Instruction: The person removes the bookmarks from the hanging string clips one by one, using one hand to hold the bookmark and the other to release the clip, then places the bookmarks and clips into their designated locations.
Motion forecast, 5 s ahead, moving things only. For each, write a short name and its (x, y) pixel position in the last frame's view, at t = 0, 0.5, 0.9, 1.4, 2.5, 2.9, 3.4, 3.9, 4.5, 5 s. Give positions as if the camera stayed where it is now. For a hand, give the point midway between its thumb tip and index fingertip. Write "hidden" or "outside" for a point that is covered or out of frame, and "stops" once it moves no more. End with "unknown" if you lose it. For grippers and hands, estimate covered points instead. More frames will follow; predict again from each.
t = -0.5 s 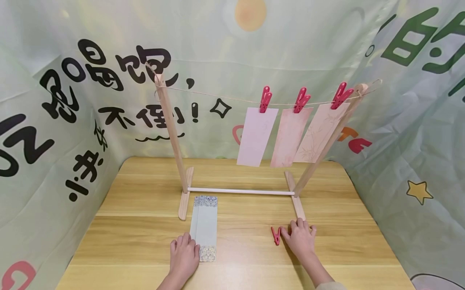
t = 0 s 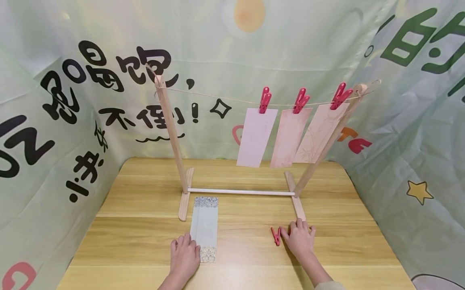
left hand: (200, 252) (200, 251) (200, 251) (201, 250) (207, 225) (210, 215) (213, 201) (218, 189) (221, 176) (225, 171)
right hand: (291, 229) (291, 229) (290, 230) (290, 229) (292, 215) (291, 201) (291, 186) (293, 165) (297, 138) (293, 117)

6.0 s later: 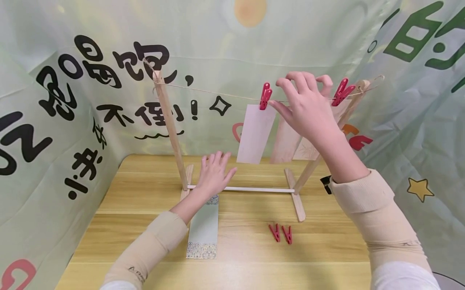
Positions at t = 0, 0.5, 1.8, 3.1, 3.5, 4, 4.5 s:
right hand: (279, 93) (272, 88) (267, 91) (267, 91) (268, 91) (267, 88) (269, 82)

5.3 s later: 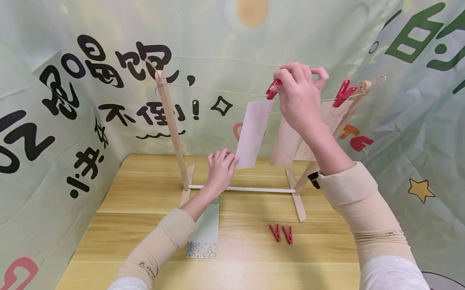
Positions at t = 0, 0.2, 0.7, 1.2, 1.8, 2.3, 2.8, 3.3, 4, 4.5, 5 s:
lavender bookmark: (253, 135) (252, 135) (250, 138) (247, 142) (244, 149) (240, 157) (236, 167) (231, 177) (226, 190) (225, 199) (223, 205)
red clothespin: (274, 89) (276, 89) (282, 92) (287, 100) (292, 115) (294, 130) (295, 146) (297, 160) (298, 175) (297, 185) (299, 196)
left hand: (242, 161) (241, 161) (239, 164) (236, 168) (232, 176) (229, 183) (226, 192) (223, 201) (220, 216) (219, 224) (217, 230)
right hand: (280, 77) (282, 77) (287, 83) (292, 93) (296, 112) (297, 128) (300, 144) (301, 159) (300, 175) (299, 186) (301, 198)

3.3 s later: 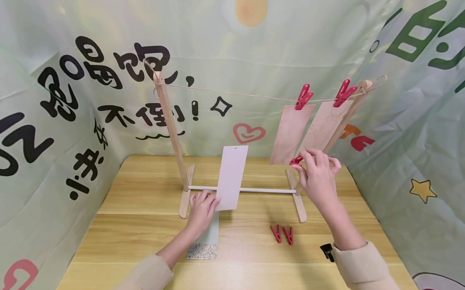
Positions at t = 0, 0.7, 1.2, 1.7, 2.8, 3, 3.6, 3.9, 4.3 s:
lavender bookmark: (231, 178) (226, 191) (225, 200) (223, 206) (219, 220) (219, 222) (216, 225) stops
red clothespin: (296, 160) (298, 176) (298, 186) (300, 197) (304, 218) (304, 222) (303, 226) hidden hidden
left hand: (223, 202) (219, 217) (219, 226) (217, 231) (213, 245) (213, 247) (211, 249) stops
right hand: (301, 160) (300, 175) (299, 187) (301, 199) (305, 220) (306, 223) (306, 227) stops

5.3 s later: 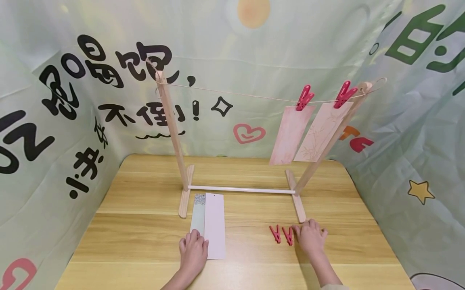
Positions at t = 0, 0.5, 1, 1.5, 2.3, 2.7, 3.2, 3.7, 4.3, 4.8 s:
left hand: (209, 246) (210, 246) (210, 246) (210, 247) (210, 246) (210, 246) (210, 245) (210, 244) (212, 232) (220, 220)
right hand: (304, 230) (305, 230) (304, 230) (305, 229) (305, 231) (304, 230) (305, 228) (304, 227) (307, 214) (310, 200)

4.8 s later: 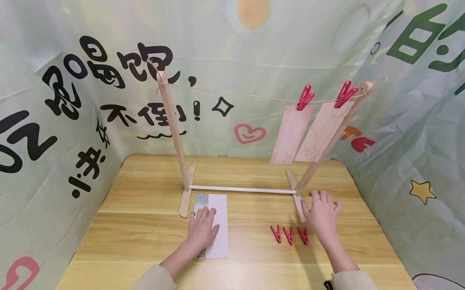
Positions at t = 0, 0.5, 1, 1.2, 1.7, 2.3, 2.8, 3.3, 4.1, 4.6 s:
left hand: (221, 220) (226, 201) (232, 188) (234, 185) (244, 177) (252, 168) (261, 164) (269, 160) (276, 156) (275, 157)
right hand: (311, 200) (313, 182) (318, 167) (320, 160) (327, 142) (328, 117) (324, 101) (319, 93) (312, 90) (313, 91)

